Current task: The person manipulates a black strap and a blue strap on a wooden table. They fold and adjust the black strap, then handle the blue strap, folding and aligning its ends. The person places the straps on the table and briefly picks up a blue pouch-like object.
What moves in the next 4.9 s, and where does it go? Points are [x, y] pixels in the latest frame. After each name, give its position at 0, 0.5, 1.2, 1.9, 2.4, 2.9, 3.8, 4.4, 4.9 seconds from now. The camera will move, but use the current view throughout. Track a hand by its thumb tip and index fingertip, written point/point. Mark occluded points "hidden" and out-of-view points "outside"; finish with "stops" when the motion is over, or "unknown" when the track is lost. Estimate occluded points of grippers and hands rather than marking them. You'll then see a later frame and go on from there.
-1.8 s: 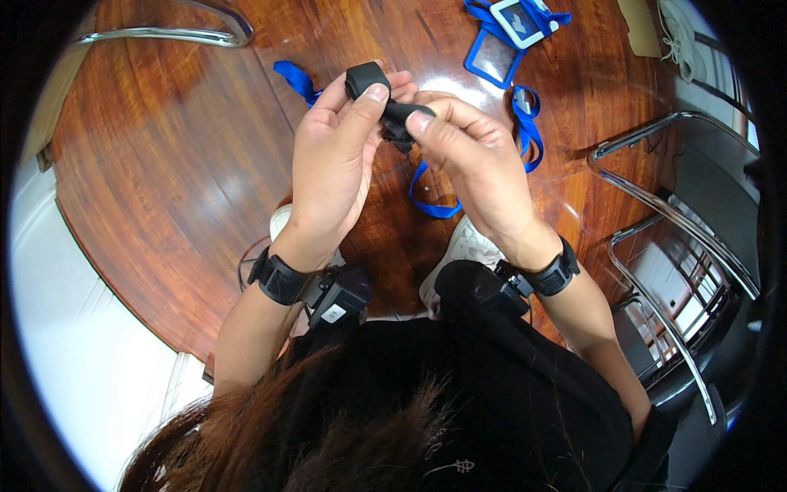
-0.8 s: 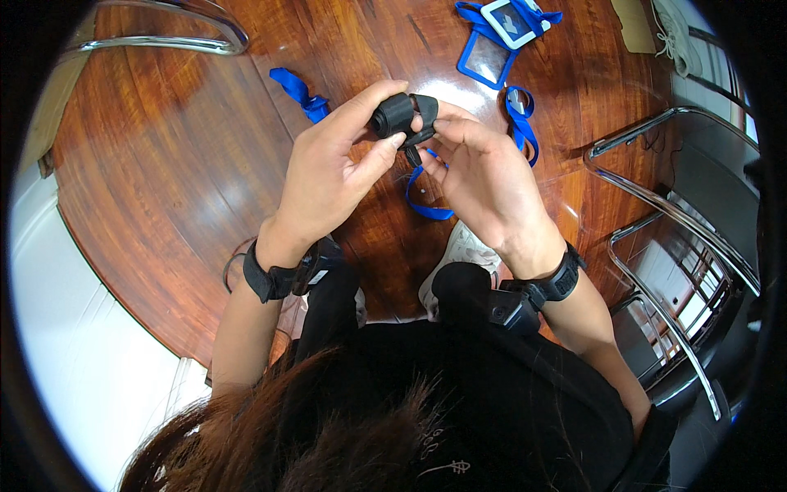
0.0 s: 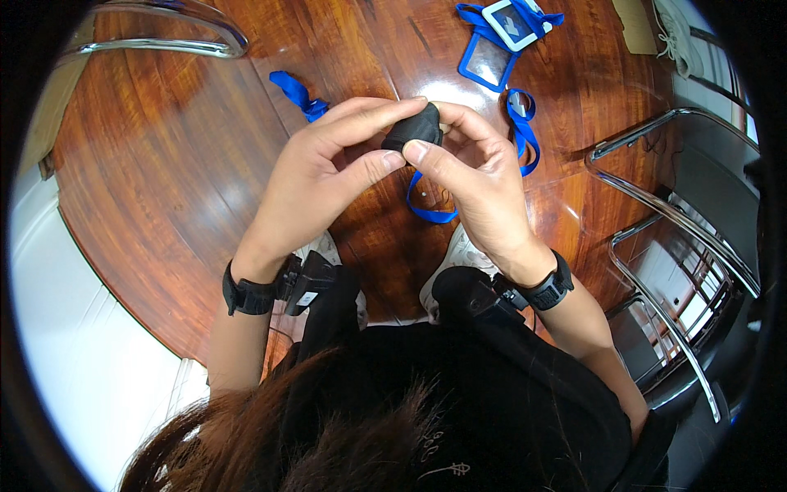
black strap with buckle: [416, 128] [410, 141] [415, 142] [403, 133] [398, 158] [403, 177] [414, 174] [418, 146] [429, 139]
left hand: [402, 167]/[411, 98] [405, 175]/[401, 123] [405, 171]/[415, 133] [403, 163]/[391, 131] [405, 189]/[398, 141] [412, 206]/[391, 166] [401, 204]/[387, 170] [409, 162]/[397, 152] [400, 170]/[398, 136]
right hand: [410, 149]/[411, 112] [426, 162]/[414, 119] [439, 166]/[427, 119] [412, 150]/[403, 124] [405, 188]/[403, 157] [415, 211]/[405, 172] [439, 157]/[405, 149] [432, 150]/[410, 123] [460, 130]/[434, 104]

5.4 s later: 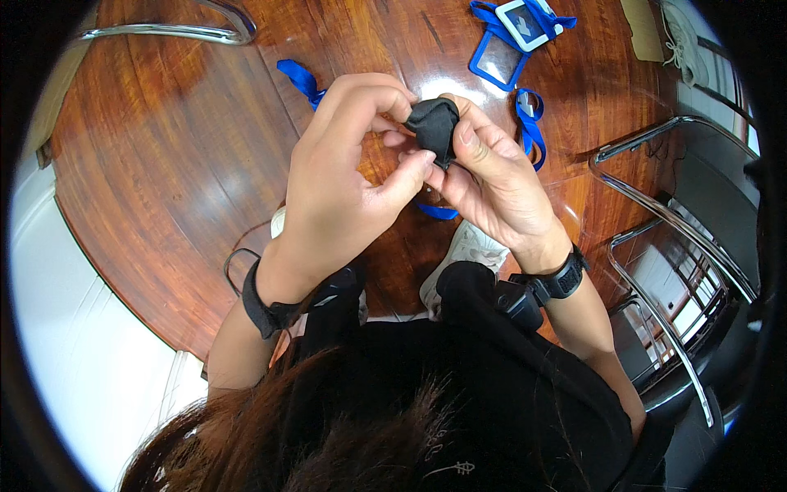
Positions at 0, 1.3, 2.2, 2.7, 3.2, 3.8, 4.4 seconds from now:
black strap with buckle: [434, 128] [422, 110] [426, 121] [425, 121] [419, 120] [438, 101] [329, 83]
bundled blue lanyard: [301, 81] [301, 81] [301, 81] [301, 81] [301, 81] [301, 81] [322, 85]
left hand: [410, 158]/[408, 115] [404, 128]/[386, 119] [405, 139]/[406, 98] [410, 144]/[411, 110] [377, 113]/[394, 108] [312, 114]/[315, 101] [331, 120]/[320, 67]
right hand: [465, 119]/[427, 101] [419, 137]/[425, 97] [427, 150]/[434, 112] [425, 147]/[435, 107] [426, 142]/[427, 105] [438, 116]/[445, 95] [448, 113]/[452, 86]

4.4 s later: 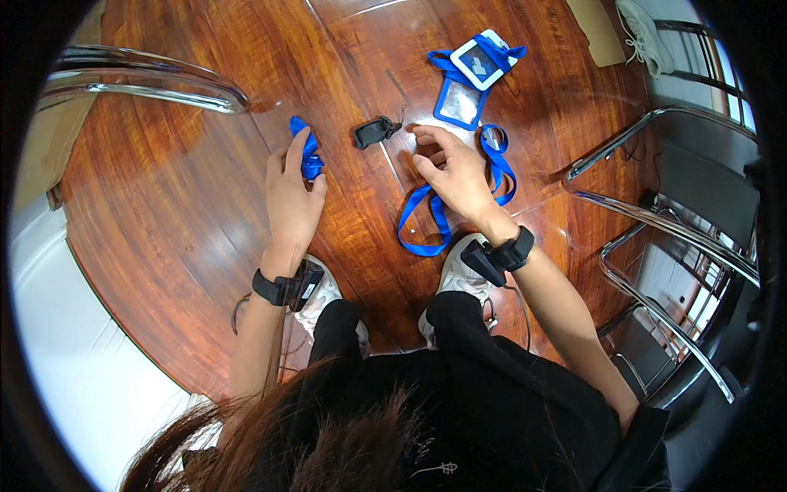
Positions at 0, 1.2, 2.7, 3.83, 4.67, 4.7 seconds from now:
blue lanyard with white clip: [492, 176] [438, 189] [420, 202] [407, 210] [399, 184] [399, 181]
bundled blue lanyard: [306, 150] [288, 142] stops
left hand: [319, 177]/[304, 131] [395, 175]/[386, 138] [407, 188]/[417, 189] [405, 196]/[407, 185] [395, 189]/[405, 182] [396, 187]/[409, 181]
right hand: [420, 160]/[421, 133] [446, 151]/[440, 150] [427, 158]/[409, 140] [412, 162]/[411, 173] [416, 177]/[424, 171] [417, 177]/[424, 170]

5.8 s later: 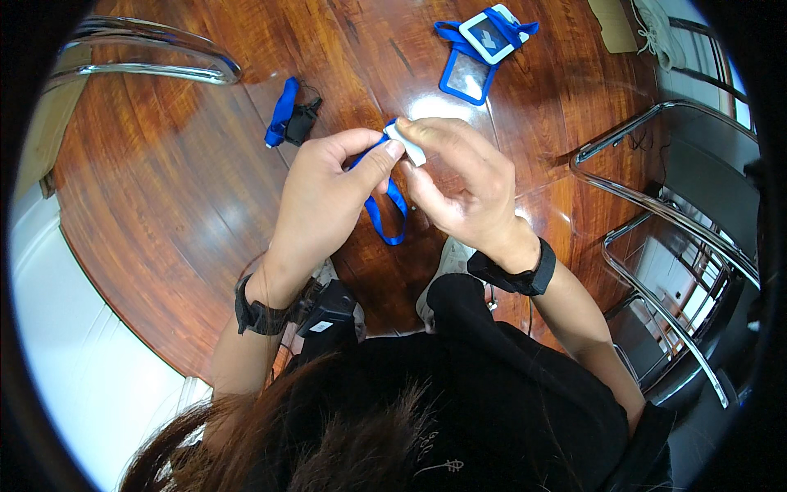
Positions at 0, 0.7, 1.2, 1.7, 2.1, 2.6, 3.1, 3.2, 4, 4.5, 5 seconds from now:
blue lanyard with white clip: [391, 155] [401, 144] [386, 148] [402, 137] [399, 148] [403, 151] [411, 150] [416, 139] [571, 79] [566, 96] [556, 79]
left hand: [394, 147]/[400, 161] [400, 160]/[400, 175] [399, 161]/[400, 184] [397, 153]/[404, 170] [403, 153]/[406, 195] [409, 165]/[419, 175] [408, 163]/[414, 163] [406, 159]/[414, 154] [367, 164]/[373, 150] [345, 164]/[345, 154] [326, 145]/[326, 136]
right hand: [412, 162]/[406, 128] [417, 151]/[416, 132] [412, 165]/[398, 145] [409, 157]/[407, 121] [421, 160]/[410, 147] [428, 159]/[419, 149] [420, 149]/[409, 125] [428, 138]/[418, 118] [725, 118]/[723, 97] [727, 126]/[727, 101] [735, 133]/[731, 109]

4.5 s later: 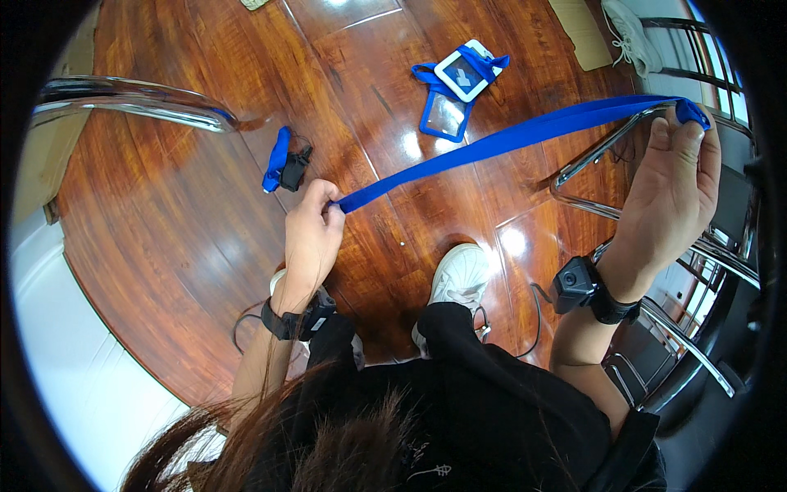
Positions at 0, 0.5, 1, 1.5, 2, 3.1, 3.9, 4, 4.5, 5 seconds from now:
blue lanyard with white clip: [529, 133] [517, 119] [508, 134] [418, 188] [408, 187] [385, 190] [388, 187] [386, 188] [388, 204] [371, 193]
left hand: [336, 206]/[335, 197] [318, 190]/[317, 182] [347, 212]/[329, 152] [419, 212]/[422, 180] [414, 211]/[416, 189] [402, 219]/[397, 209] [383, 205]/[388, 217] [380, 204]/[390, 219] [412, 223]/[411, 214] [384, 207]/[390, 207]
right hand: [692, 133]/[693, 106] [703, 137]/[699, 113] [587, 136]/[588, 98] [426, 198]/[422, 171] [423, 196]/[420, 160] [409, 201]/[408, 185] [399, 213]/[394, 184] [401, 211]/[397, 181] [413, 196]/[404, 176] [403, 202]/[388, 176]

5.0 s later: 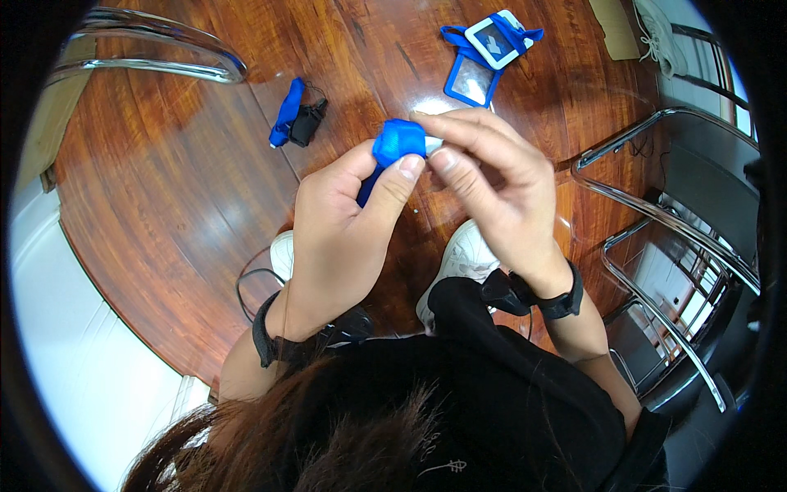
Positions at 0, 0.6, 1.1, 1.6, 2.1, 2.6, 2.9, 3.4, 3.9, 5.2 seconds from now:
blue lanyard with white clip: [400, 144] [396, 142] [414, 167] [410, 148] [406, 144] [397, 137] [386, 139] [406, 140] [394, 153] [401, 154]
left hand: [415, 161]/[419, 163] [394, 154]/[420, 180] [430, 191]/[440, 137] [417, 165]/[423, 173] [408, 156]/[423, 174] [407, 154]/[420, 196] [402, 152]/[416, 193] [408, 157]/[423, 181] [415, 163]/[428, 190] [414, 175]/[426, 187]
right hand: [436, 157]/[421, 126] [433, 159]/[431, 131] [440, 169]/[449, 164] [435, 157]/[428, 130] [432, 158]/[425, 131] [433, 159]/[420, 133] [435, 160]/[416, 144] [418, 162]/[409, 136] [430, 160]/[418, 139] [433, 165]/[425, 144]

